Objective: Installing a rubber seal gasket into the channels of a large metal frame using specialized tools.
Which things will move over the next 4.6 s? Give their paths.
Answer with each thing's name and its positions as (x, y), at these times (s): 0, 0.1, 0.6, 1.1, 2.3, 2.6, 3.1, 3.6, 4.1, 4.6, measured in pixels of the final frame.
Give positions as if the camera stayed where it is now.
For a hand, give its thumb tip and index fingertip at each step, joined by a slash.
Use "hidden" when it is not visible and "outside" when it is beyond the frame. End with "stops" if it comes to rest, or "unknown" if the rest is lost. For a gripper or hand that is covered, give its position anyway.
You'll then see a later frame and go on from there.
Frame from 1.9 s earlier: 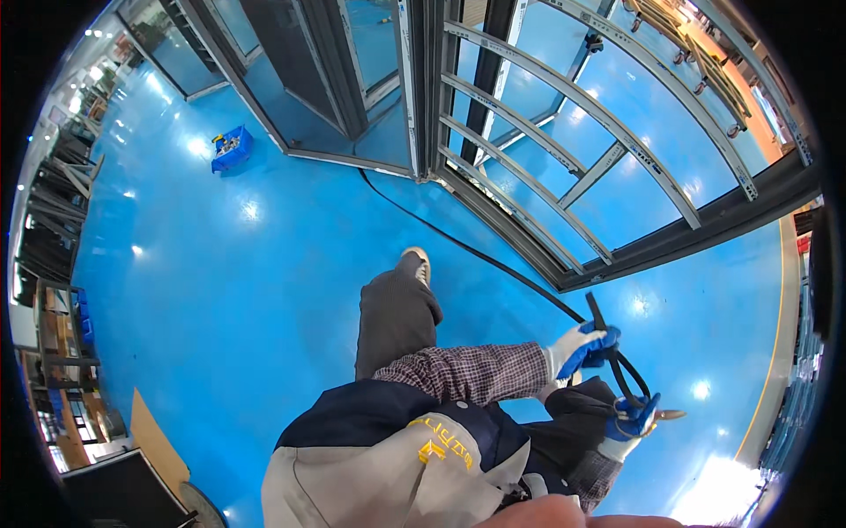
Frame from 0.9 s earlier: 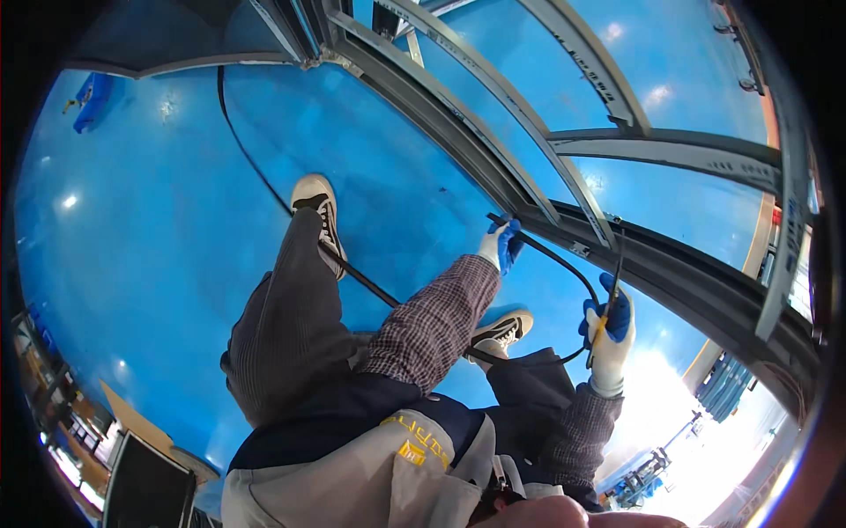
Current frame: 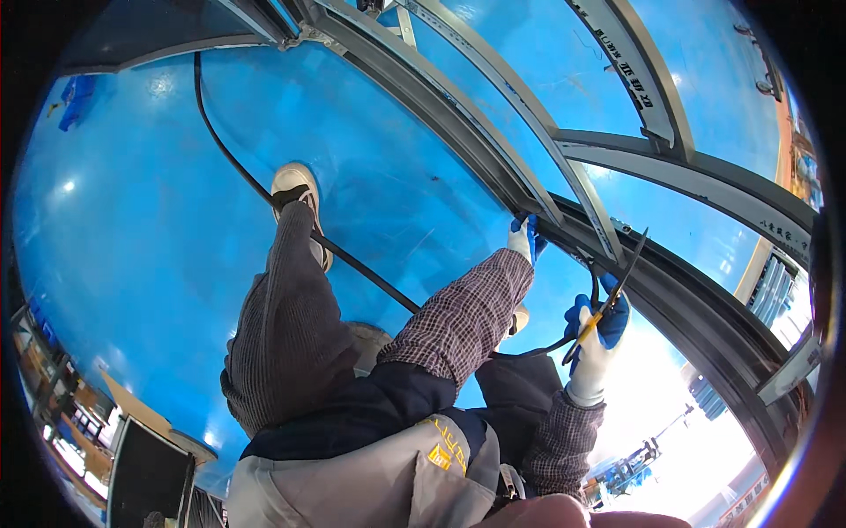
long black rubber seal gasket: (390, 290) (392, 290) (387, 298) (382, 301) (379, 292) (367, 313) (370, 295) (371, 303) (344, 263) (450, 271)
scissors with yellow handles: (603, 309) (602, 305) (595, 306) (590, 309) (586, 309) (578, 309) (592, 318) (595, 324) (585, 340) (563, 357)
left hand: (530, 215)/(529, 215) (529, 214)/(529, 215) (524, 215)/(530, 218) (527, 213)/(534, 215) (547, 210)/(548, 210) (560, 251)/(560, 229) (565, 257)/(571, 235) (562, 256)/(562, 236) (548, 241)/(550, 218) (543, 232)/(544, 219)
right hand: (577, 309)/(607, 283) (577, 307)/(606, 281) (572, 310)/(601, 286) (569, 312)/(597, 287) (569, 308)/(598, 284) (562, 313)/(592, 288) (570, 319)/(605, 297) (576, 327)/(608, 305) (573, 337)/(602, 311) (558, 360)/(570, 335)

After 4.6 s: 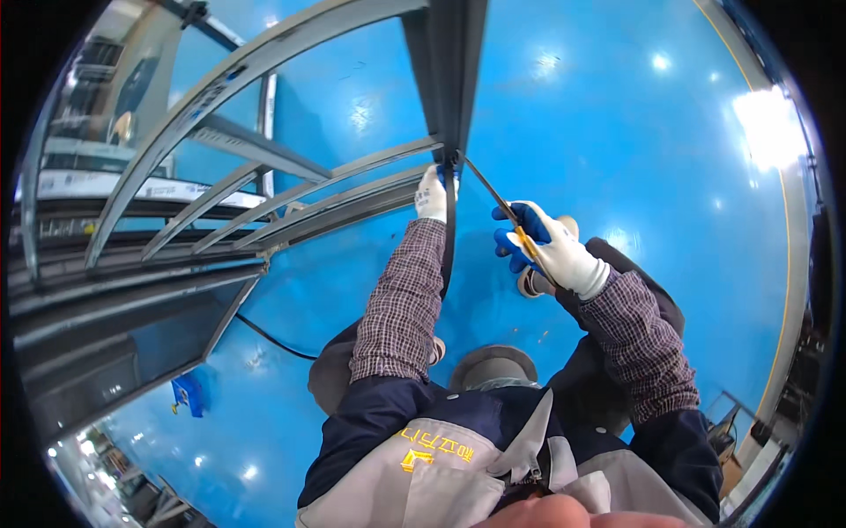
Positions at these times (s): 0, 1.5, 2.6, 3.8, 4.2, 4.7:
long black rubber seal gasket: (447, 271) (397, 270) (388, 278) (392, 288) stops
scissors with yellow handles: (517, 227) (454, 233) (454, 229) (439, 231) (438, 228) (442, 223)
left hand: (457, 181)/(451, 175) (418, 160)/(421, 162) (412, 168)/(417, 167) (391, 187)/(399, 188) (387, 192)/(392, 188) (387, 188)/(395, 179)
right hand: (506, 235)/(504, 209) (460, 216)/(435, 236) (455, 218)/(434, 232) (426, 229)/(431, 233) (425, 227)/(430, 233) (430, 227)/(438, 237)

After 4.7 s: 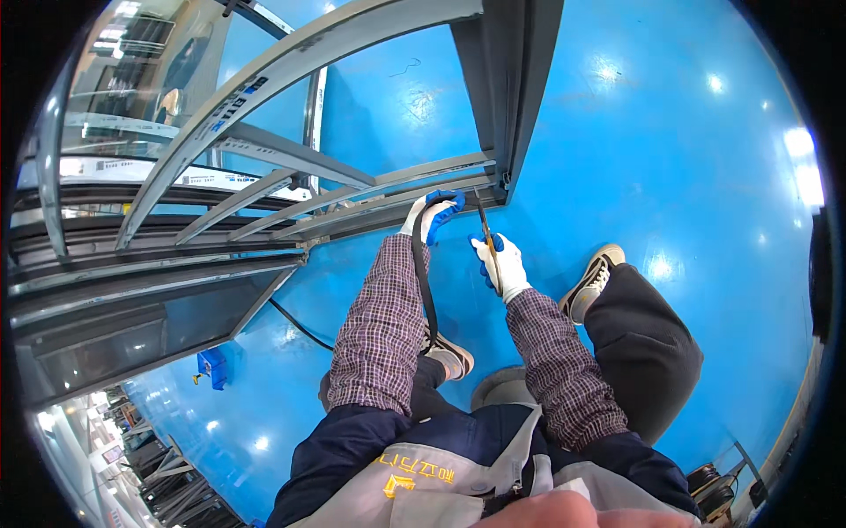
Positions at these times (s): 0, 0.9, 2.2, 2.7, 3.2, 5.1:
long black rubber seal gasket: (428, 301) (451, 338) (468, 327) stops
scissors with yellow handles: (489, 240) (510, 278) (500, 278) (502, 281) (500, 281) (497, 274)
left hand: (437, 196)/(445, 188) (506, 190)/(521, 194) (523, 180)/(526, 185) (525, 183)/(530, 188) (533, 184)/(540, 188) (528, 177)/(539, 174)
right hand: (476, 243)/(484, 253) (503, 300)/(508, 266) (493, 301)/(488, 263) (495, 302)/(490, 265) (498, 299)/(487, 265) (493, 293)/(484, 257)

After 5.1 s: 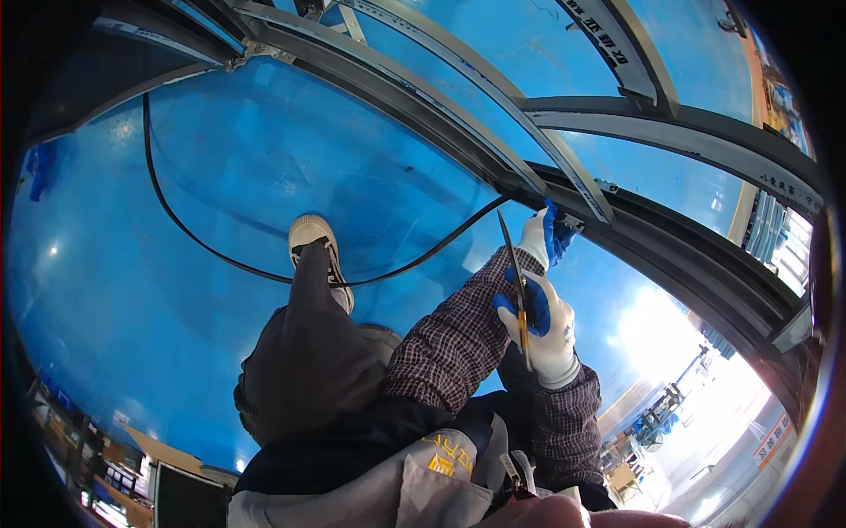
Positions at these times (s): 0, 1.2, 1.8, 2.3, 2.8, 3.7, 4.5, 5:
long black rubber seal gasket: (381, 277) (381, 279) (353, 281) (359, 293) (190, 320) (454, 316) (448, 294) (448, 293)
scissors with yellow handles: (521, 301) (529, 305) (509, 307) (519, 308) (568, 297) (594, 302) (576, 309) (577, 297)
left hand: (549, 201)/(558, 209) (545, 203)/(552, 207) (500, 189)/(503, 193) (503, 203)/(500, 198) (550, 214)/(554, 182) (540, 210)/(603, 176) (519, 205)/(574, 180) (513, 206)/(560, 176)
right hand: (500, 311)/(520, 275) (504, 316)/(531, 276) (490, 313)/(511, 276) (499, 323)/(527, 281) (540, 316)/(587, 273) (573, 324)/(620, 276) (553, 333)/(587, 292) (552, 317)/(602, 281)

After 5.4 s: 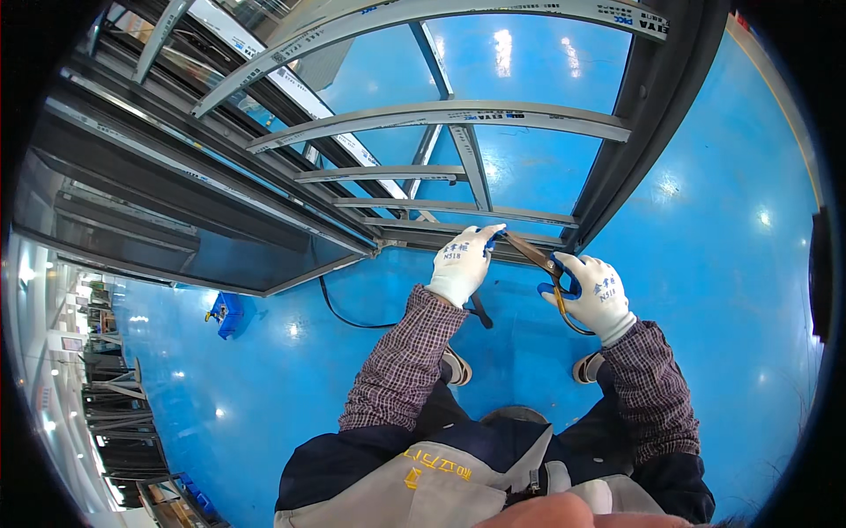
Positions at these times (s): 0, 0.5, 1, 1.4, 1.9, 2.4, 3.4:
long black rubber seal gasket: (482, 318) (492, 319) (485, 314) (467, 305) (480, 299) (482, 296) (484, 304)
left hand: (485, 248)/(496, 227) (497, 245)/(506, 221) (494, 243)/(506, 222) (475, 229)/(480, 209) (495, 226)/(507, 199) (496, 237)/(515, 205) (500, 240)/(517, 211)
right hand: (548, 293)/(562, 258) (539, 292)/(553, 259) (528, 286)/(537, 261) (523, 285)/(536, 263) (530, 279)/(552, 254) (533, 282)/(554, 258) (543, 279)/(566, 260)

